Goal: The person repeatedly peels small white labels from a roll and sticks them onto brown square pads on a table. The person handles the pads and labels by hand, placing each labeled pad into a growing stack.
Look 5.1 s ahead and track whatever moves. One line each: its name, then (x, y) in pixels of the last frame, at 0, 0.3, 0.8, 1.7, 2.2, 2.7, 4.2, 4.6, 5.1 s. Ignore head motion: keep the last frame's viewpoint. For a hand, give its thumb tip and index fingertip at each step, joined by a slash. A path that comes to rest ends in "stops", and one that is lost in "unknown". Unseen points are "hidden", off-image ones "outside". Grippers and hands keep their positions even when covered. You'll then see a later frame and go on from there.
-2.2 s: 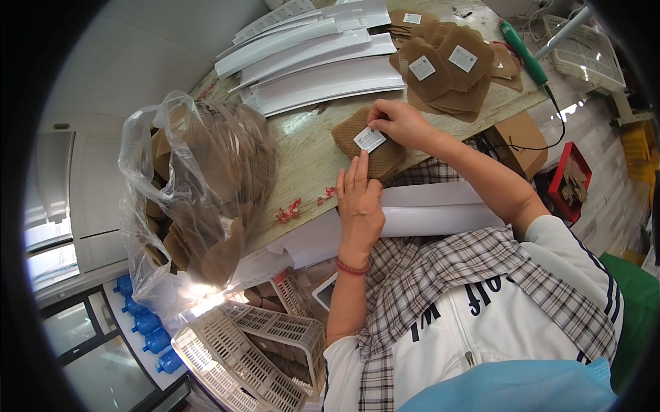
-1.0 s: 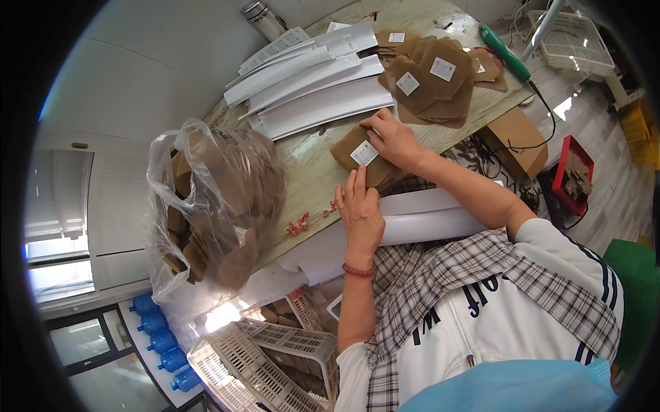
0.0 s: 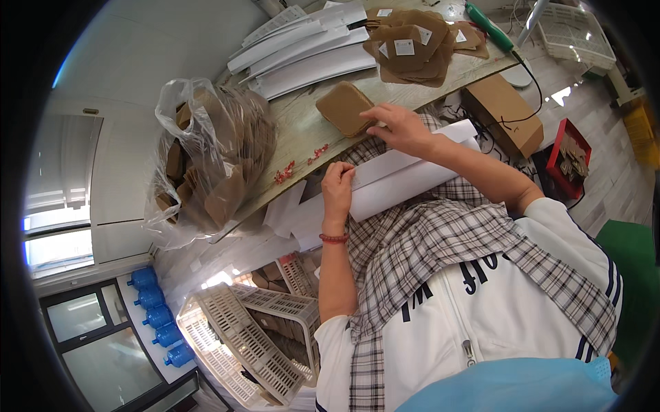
small white label: hidden hidden hidden (365, 193) (374, 183) (350, 100) (347, 105) stops
white label backing sheet: (407, 172) (418, 169) (419, 169) (420, 171) (417, 152) (415, 160) stops
left hand: (351, 170)/(351, 168) (348, 178)/(348, 162) (349, 177)/(349, 163) (362, 180)/(363, 185) (358, 179)/(358, 178) (356, 146)/(355, 126) (363, 144)/(357, 125) stops
right hand: (374, 126)/(370, 109) (367, 176)/(361, 169) (370, 179)/(360, 171) (370, 187)/(371, 184) (381, 174)/(383, 171) (355, 94)/(355, 93) (354, 99)/(355, 96) stops

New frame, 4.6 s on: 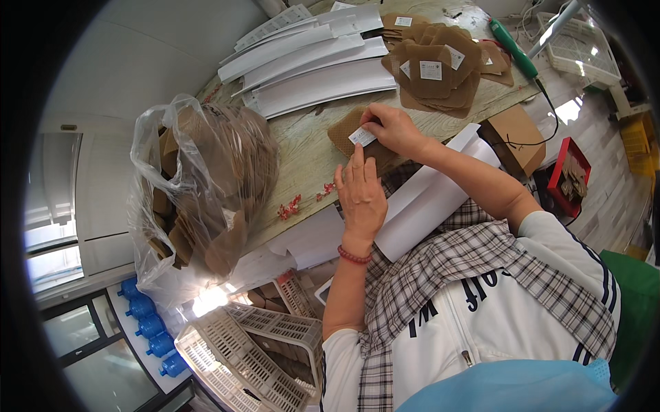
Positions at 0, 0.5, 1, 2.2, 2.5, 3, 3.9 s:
brown square pad: (361, 139) (361, 139) (361, 139) (361, 139) (361, 139) (361, 139) (412, 82)
small white label: (362, 137) (362, 138) (361, 138) (363, 137) (363, 137) (363, 137) (413, 81)
left hand: (377, 180)/(371, 158) (376, 180)/(372, 158) (376, 182)/(371, 158) (376, 183)/(372, 159) (377, 182)/(372, 157) (372, 182)/(370, 156) (392, 213)/(387, 192)
right hand: (365, 126)/(366, 120) (364, 126)/(366, 120) (365, 127)/(366, 123) (367, 126)/(362, 110) (376, 111)/(371, 100) (360, 118)/(360, 101) (426, 59)/(428, 52)

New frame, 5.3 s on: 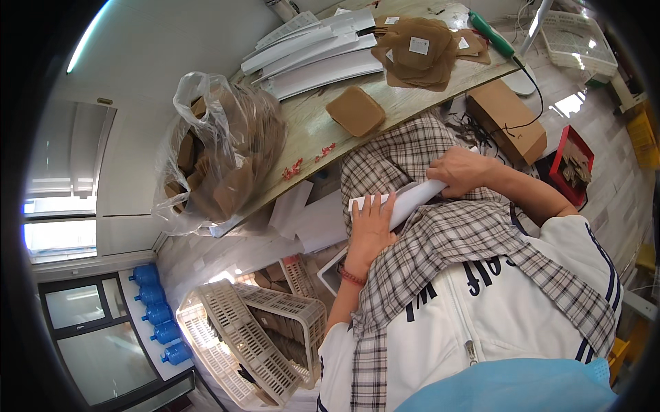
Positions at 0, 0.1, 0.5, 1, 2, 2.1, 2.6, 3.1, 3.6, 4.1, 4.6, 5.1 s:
white label backing sheet: (402, 201) (392, 210) (307, 244) (307, 234) (318, 215) stops
curled sheet of printed labels: (323, 72) (323, 72) (323, 72) (323, 72) (330, 73) (334, 71) (320, 61) (243, 36) (274, 42) (385, 168) (407, 177) (412, 170)
left hand: (390, 229)/(391, 191) (377, 232)/(378, 202) (315, 265)/(313, 263) (310, 239)/(317, 245) (318, 90)/(320, 85) (320, 89)/(321, 85) (305, 77)/(305, 75) (243, 53)/(242, 57) (266, 70)/(263, 68) (399, 189)/(399, 175) (374, 195)/(375, 184) (378, 184)/(376, 177)
right hand: (446, 192)/(437, 177) (430, 200)/(423, 184) (419, 171)/(407, 156) (425, 155)/(422, 151) (422, 157)/(423, 155) (422, 157)/(424, 155) (421, 157)/(423, 155) (420, 158)/(422, 155) (418, 126)/(416, 117) (410, 160)/(403, 146) (414, 173)/(403, 168) (401, 170)/(398, 165)

